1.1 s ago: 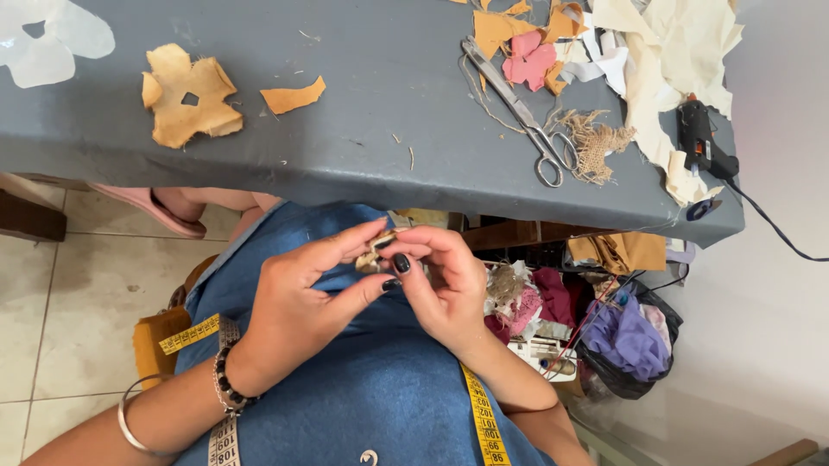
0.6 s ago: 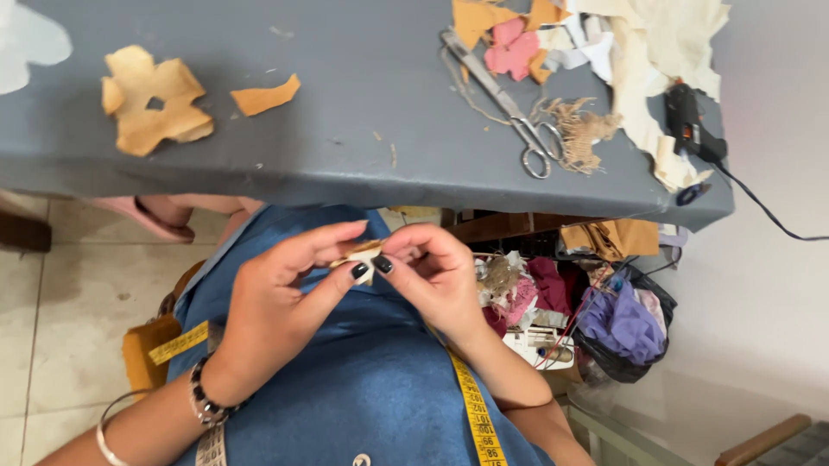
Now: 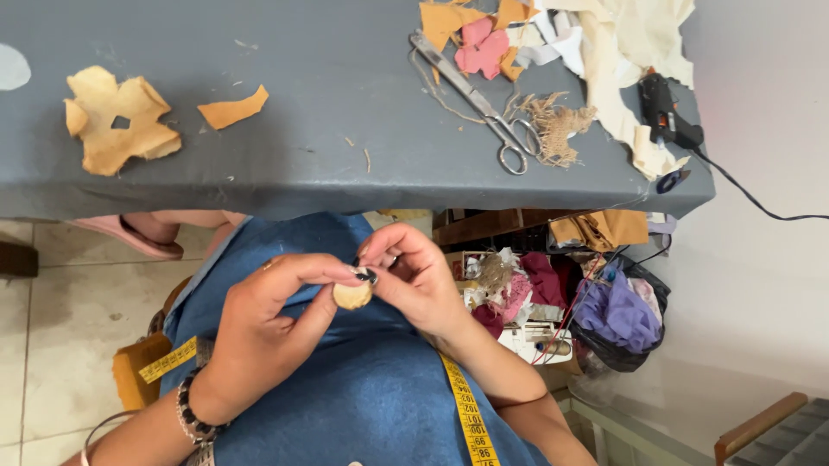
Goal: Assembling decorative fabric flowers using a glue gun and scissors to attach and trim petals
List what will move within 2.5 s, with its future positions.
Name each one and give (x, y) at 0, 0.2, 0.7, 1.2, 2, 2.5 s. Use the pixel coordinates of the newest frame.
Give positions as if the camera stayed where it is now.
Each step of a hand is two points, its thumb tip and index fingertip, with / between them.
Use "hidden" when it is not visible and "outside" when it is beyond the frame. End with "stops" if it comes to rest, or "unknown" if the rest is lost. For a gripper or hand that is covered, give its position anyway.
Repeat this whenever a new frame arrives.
small round cream fabric flower center: (352, 291) (351, 291) (349, 284) (358, 276) (382, 66) (367, 63)
metal scissors: (482, 106) (482, 106) (482, 106) (482, 106) (486, 103) (532, 55)
left hand: (338, 287)/(351, 278) (336, 281)/(349, 276) (334, 284)/(336, 249) (355, 281)/(360, 261) (387, 64)/(391, 57) (368, 64)/(377, 59)
right hand: (367, 273)/(368, 257) (371, 267)/(372, 254) (367, 276)/(374, 255) (377, 273)/(393, 261) (527, 162)/(523, 118) (545, 130)/(552, 83)

